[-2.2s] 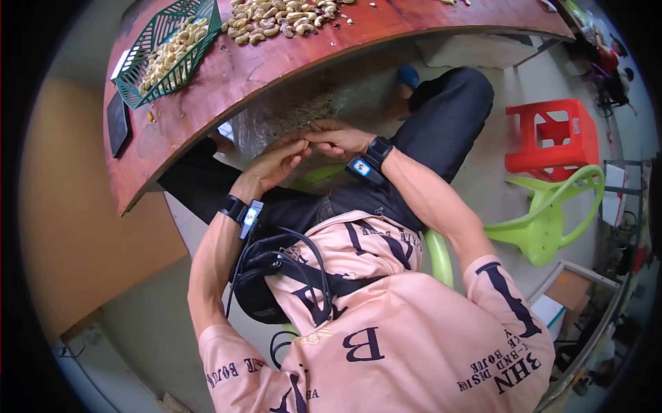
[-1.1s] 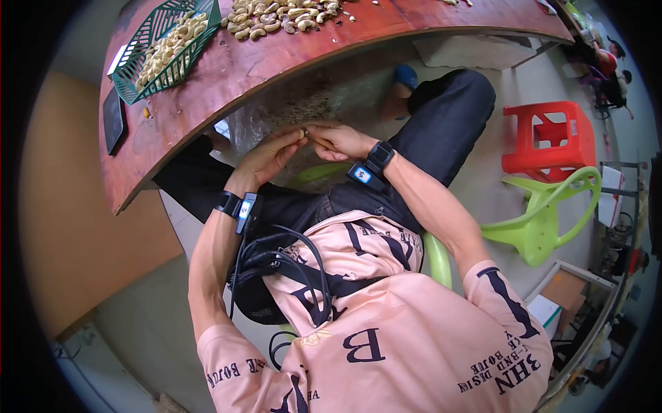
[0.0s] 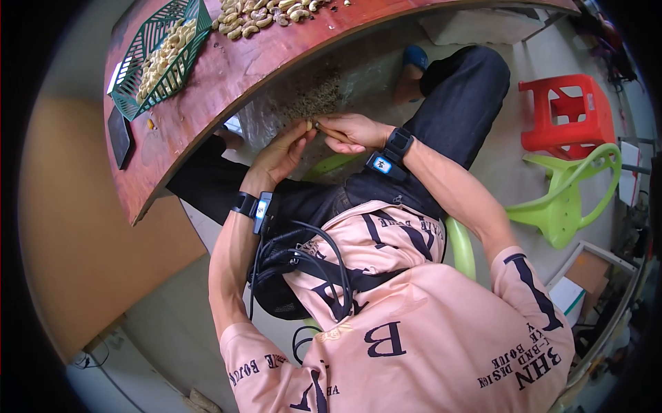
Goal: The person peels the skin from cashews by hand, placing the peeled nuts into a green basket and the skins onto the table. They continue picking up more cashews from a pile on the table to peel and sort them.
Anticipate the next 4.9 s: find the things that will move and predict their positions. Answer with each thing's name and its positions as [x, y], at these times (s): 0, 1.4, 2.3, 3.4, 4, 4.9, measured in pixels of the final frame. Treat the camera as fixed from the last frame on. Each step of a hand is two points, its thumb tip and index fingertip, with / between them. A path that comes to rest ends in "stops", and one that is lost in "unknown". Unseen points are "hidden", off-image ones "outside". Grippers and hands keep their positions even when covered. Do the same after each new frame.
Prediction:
small wooden-handled peeling knife: [330, 132] [326, 130] [329, 129] [337, 117] [332, 130] [331, 128]
left hand: [299, 125]/[305, 121] [296, 123]/[302, 121] [298, 124]/[304, 121] [308, 126]/[317, 113] [304, 126]/[310, 118] [301, 125]/[307, 117]
right hand: [323, 114]/[323, 141] [319, 113]/[318, 137] [320, 112]/[338, 143] [330, 99]/[307, 116] [322, 114]/[318, 139] [322, 113]/[333, 142]

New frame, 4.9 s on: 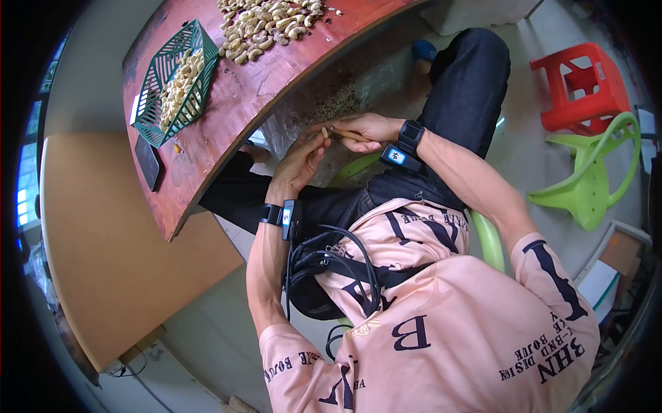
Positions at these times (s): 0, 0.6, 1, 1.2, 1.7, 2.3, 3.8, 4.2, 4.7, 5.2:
pale cashew nut: [325, 132] [325, 133] [327, 132] [324, 129] [312, 124] [308, 132] [317, 127] [317, 129] [319, 128] [328, 134]
small wooden-handled peeling knife: [346, 134] [345, 134] [345, 130] [349, 120] [348, 120] [349, 121] [342, 134] [340, 136] [337, 135] [349, 118]
left hand: [318, 135]/[323, 126] [317, 136]/[321, 128] [317, 134]/[323, 124] [314, 130]/[323, 116] [300, 127]/[311, 118] [295, 125]/[308, 130] [308, 130]/[315, 126] [307, 131]/[313, 128] [308, 130]/[316, 128] [317, 135]/[326, 127]
right hand: [336, 121]/[350, 147] [336, 125]/[325, 142] [336, 115]/[350, 142] [341, 106]/[333, 131] [340, 105]/[327, 126] [340, 106]/[327, 128] [331, 122]/[328, 142] [328, 123]/[331, 144] [327, 123]/[311, 124] [340, 103]/[324, 111]

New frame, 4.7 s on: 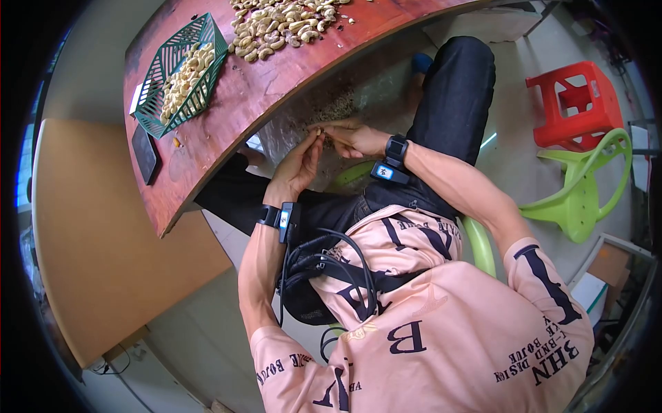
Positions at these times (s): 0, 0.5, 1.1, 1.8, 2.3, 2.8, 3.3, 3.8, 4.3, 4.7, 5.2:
pale cashew nut: [320, 132] [329, 138] [318, 136] [329, 145] [329, 144] [330, 147] [332, 149] [332, 150] [333, 155] stops
small wooden-handled peeling knife: [338, 140] [351, 125] [349, 139] [348, 154] [348, 153] [348, 157] hidden hidden hidden hidden hidden
left hand: [309, 133]/[317, 132] [319, 139]/[328, 132] [309, 135]/[315, 132] [317, 141]/[323, 139] [320, 141]/[324, 139] [322, 142]/[327, 140] [326, 143]/[332, 142] [325, 143]/[332, 142] [329, 147]/[334, 149] stops
right hand: [329, 128]/[313, 128] [343, 109]/[326, 116] [339, 116]/[335, 146] [334, 141]/[359, 163] [336, 144]/[351, 160] [336, 147]/[338, 160] [341, 152]/[349, 166] [341, 152]/[355, 170] [341, 157]/[346, 170] [341, 158]/[344, 172] [341, 160]/[351, 173]

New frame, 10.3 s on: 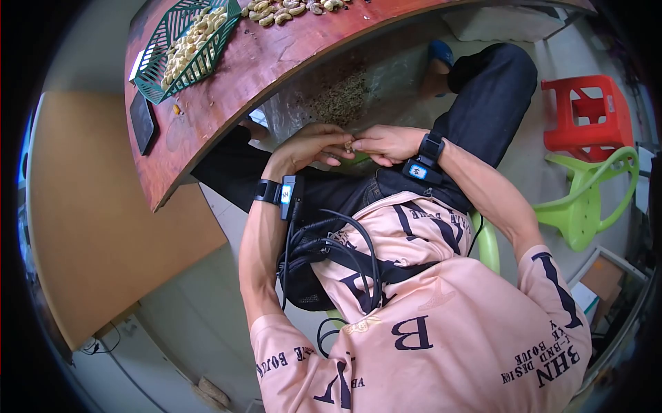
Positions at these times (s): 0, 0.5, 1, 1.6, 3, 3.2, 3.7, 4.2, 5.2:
right hand: [355, 144]/[364, 159] [350, 135]/[353, 146] [352, 136]/[363, 158] [352, 144]/[355, 155] [353, 149]/[363, 164] [353, 150]/[370, 166] [351, 141]/[367, 159] [353, 145]/[366, 162] [350, 138]/[357, 154]

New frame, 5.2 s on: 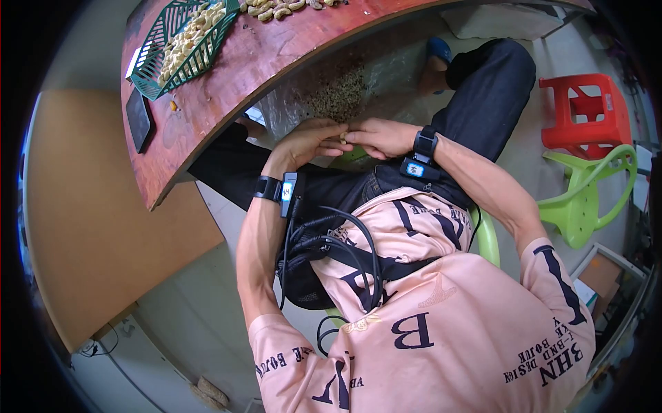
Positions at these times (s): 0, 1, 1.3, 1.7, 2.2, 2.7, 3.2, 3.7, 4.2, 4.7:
pale cashew nut: [342, 138] [341, 124] [344, 112] [338, 108] [336, 103] [334, 105] [343, 109] [339, 131] [327, 119] [222, 69]
small wooden-handled peeling knife: hidden [372, 101] [375, 104] [374, 103] [362, 123] [358, 124] [367, 104] [377, 66] [368, 81] [364, 94]
left hand: [345, 123]/[348, 132] [338, 126]/[346, 111] [333, 109]/[348, 104] [326, 106]/[336, 101] [323, 105]/[332, 100] [323, 105]/[331, 104] [333, 114]/[337, 107] [336, 134]/[345, 123] [321, 118]/[329, 105] [208, 70]/[229, 65]
right hand: [349, 134]/[356, 150] [367, 80]/[357, 94] [369, 80]/[358, 95] [370, 79]/[358, 97] [354, 101]/[339, 112] [349, 106]/[334, 100] [364, 84]/[350, 84] [383, 72]/[376, 77] [374, 83]/[371, 87] [369, 96]/[369, 99]

